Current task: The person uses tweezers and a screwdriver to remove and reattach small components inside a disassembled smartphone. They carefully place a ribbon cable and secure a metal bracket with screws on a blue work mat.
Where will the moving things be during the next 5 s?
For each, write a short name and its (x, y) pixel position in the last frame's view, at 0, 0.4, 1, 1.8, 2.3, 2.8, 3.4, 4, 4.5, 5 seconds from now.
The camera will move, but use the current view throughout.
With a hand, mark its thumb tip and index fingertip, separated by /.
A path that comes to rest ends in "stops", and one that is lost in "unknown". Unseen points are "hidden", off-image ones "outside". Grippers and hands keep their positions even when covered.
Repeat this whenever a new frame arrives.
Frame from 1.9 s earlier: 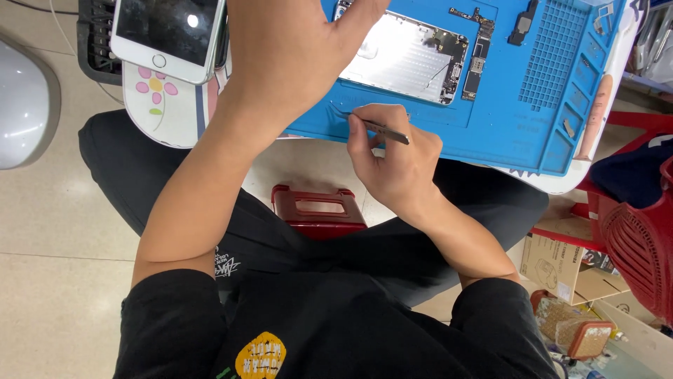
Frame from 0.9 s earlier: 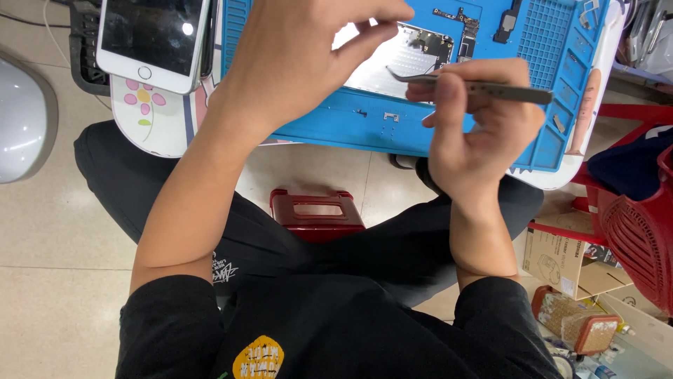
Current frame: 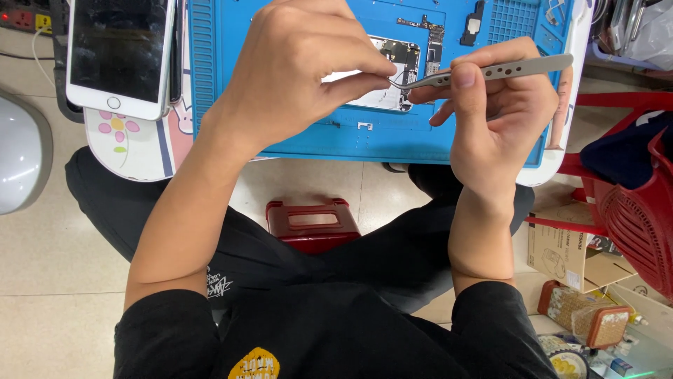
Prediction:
curved metal tweezers: (486, 73) (553, 78) (472, 115) (553, 82) (513, 79) (488, 89) (479, 89) (479, 92) (567, 66) (539, 61)
left hand: (396, 72)/(388, 74) (405, 71)/(393, 71) (402, 64)/(389, 62) (397, 112)/(392, 93) (389, 106)/(386, 101) (394, 105)/(386, 98) (390, 109)/(390, 91) (392, 105)/(395, 96) (391, 106)/(387, 99) (392, 103)/(389, 95)
right hand: (464, 67)/(461, 70) (522, 75)/(515, 64) (457, 105)/(449, 107) (519, 86)/(516, 68) (485, 81)/(478, 76) (452, 89)/(445, 88) (449, 89)/(443, 88) (448, 89)/(443, 90) (538, 60)/(528, 58) (515, 75)/(516, 56)

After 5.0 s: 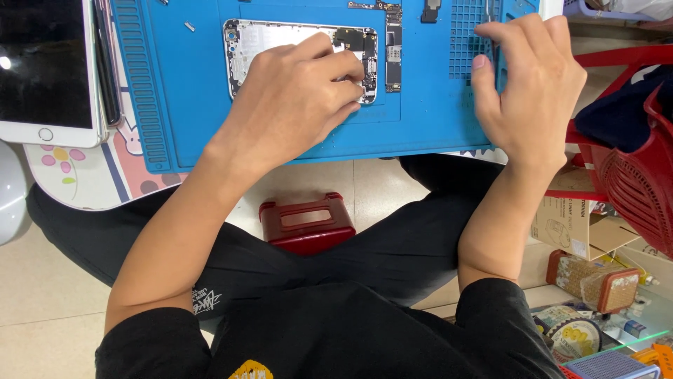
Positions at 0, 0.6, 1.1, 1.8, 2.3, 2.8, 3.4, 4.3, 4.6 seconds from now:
small blue screwdriver: hidden hidden hidden (465, 45) (460, 44) (401, 68) (399, 67) (394, 67) (390, 71)
left hand: (355, 98)/(350, 90) (353, 96)/(350, 95) (349, 90)/(350, 104) (356, 93)/(349, 97) (353, 89)/(347, 96) (348, 85)/(346, 97) (343, 81)/(342, 98) (354, 83)/(350, 83) (353, 81)/(346, 90)

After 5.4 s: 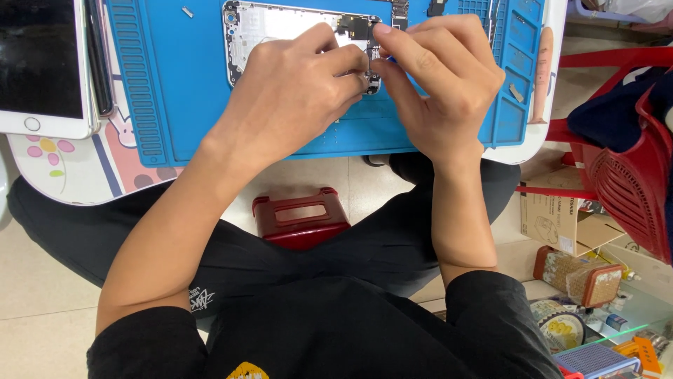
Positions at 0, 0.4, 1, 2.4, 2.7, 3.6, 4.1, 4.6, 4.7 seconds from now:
small blue screwdriver: (389, 60) (389, 54) (385, 58) (389, 61) (390, 62) (465, 42) (399, 66) stops
left hand: (352, 69)/(344, 89) (345, 70)/(345, 89) (344, 71)/(343, 90) (349, 71)/(341, 91) (357, 84)/(351, 74) (354, 87)/(351, 76) (353, 68)/(343, 77) (356, 92)/(367, 50) (357, 91)/(366, 49)
right hand: (380, 49)/(379, 33) (392, 43)/(380, 23) (387, 43)/(385, 38) (380, 50)/(381, 41) (376, 52)/(387, 53) (457, 40)/(428, 41) (398, 63)/(383, 57) (396, 66)/(395, 66) (395, 67)/(394, 66)

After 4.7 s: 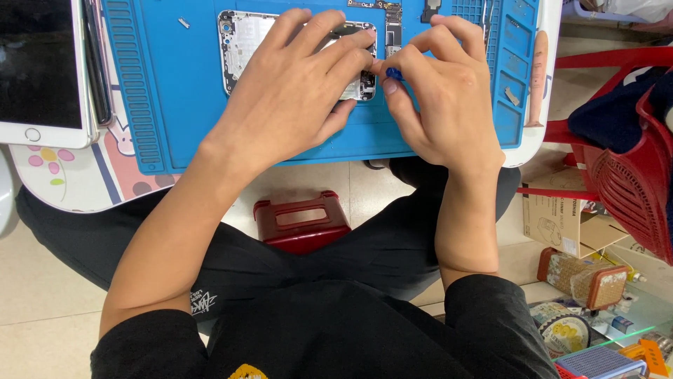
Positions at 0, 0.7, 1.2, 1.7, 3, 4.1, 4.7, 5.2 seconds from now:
small blue screwdriver: (393, 74) (427, 82) (406, 95) (405, 103) (410, 92) (432, 86) (288, 145) (372, 121)
left hand: (353, 97)/(361, 55) (351, 94)/(351, 76) (350, 93)/(354, 76) (350, 88)/(355, 77) (355, 93)/(355, 93) (334, 90)/(344, 84) unknown
right hand: (390, 73)/(389, 72) (423, 84)/(398, 87) (399, 95)/(388, 95) (401, 107)/(391, 110) (404, 93)/(396, 81) (446, 90)/(422, 78) (275, 145)/(275, 141) (382, 127)/(367, 113)

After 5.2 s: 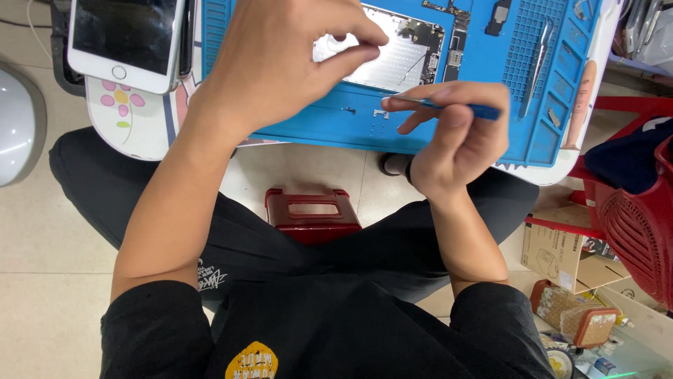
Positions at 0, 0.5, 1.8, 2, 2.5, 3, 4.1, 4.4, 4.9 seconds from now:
small blue screwdriver: (447, 106) (505, 86) (498, 107) (499, 107) (499, 103) (499, 99) (461, 81) (455, 79) (451, 78)
left hand: (378, 46)/(376, 43) (456, 90)/(462, 74) (447, 75)/(450, 73) (447, 75)/(449, 72) (445, 76)/(448, 70) (446, 76)/(448, 70) (416, 85)/(407, 83) stops
right hand: (461, 111)/(439, 100) (539, 91)/(508, 81) (515, 116)/(490, 95) (512, 117)/(489, 93) (514, 110)/(491, 90) (513, 104)/(489, 87) (456, 76)/(449, 74) (447, 74)/(442, 73) (443, 74)/(440, 75)

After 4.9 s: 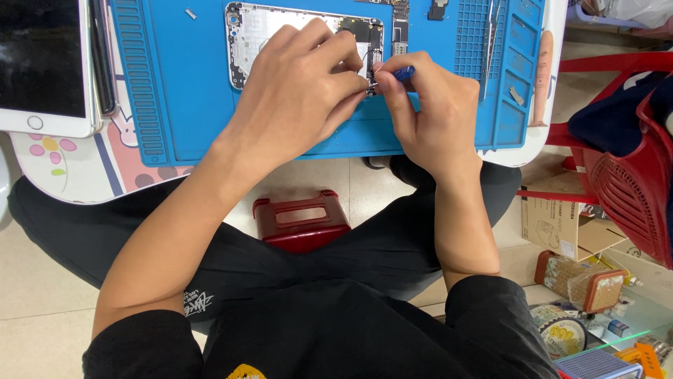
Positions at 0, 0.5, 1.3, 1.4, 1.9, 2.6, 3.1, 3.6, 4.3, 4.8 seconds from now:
small blue screwdriver: (394, 77) (391, 74) (389, 71) (389, 68) (387, 71) (391, 72) (392, 69) (394, 69) (476, 62) (460, 64)
left hand: (365, 86)/(349, 85) (363, 85)/(345, 86) (365, 86)/(352, 84) (365, 86)/(347, 84) (364, 87)/(347, 84) (365, 89)/(348, 84) (364, 87)/(346, 87) (364, 86)/(347, 85) (375, 100)/(362, 60) (374, 93)/(364, 47)
right hand: (384, 74)/(384, 74) (374, 60)/(383, 41) (384, 55)/(384, 52) (392, 63)/(377, 45) (389, 58)/(384, 53) (382, 60)/(380, 50) (383, 60)/(385, 41) (383, 56)/(387, 53) (494, 41)/(495, 7) (474, 44)/(468, 15)

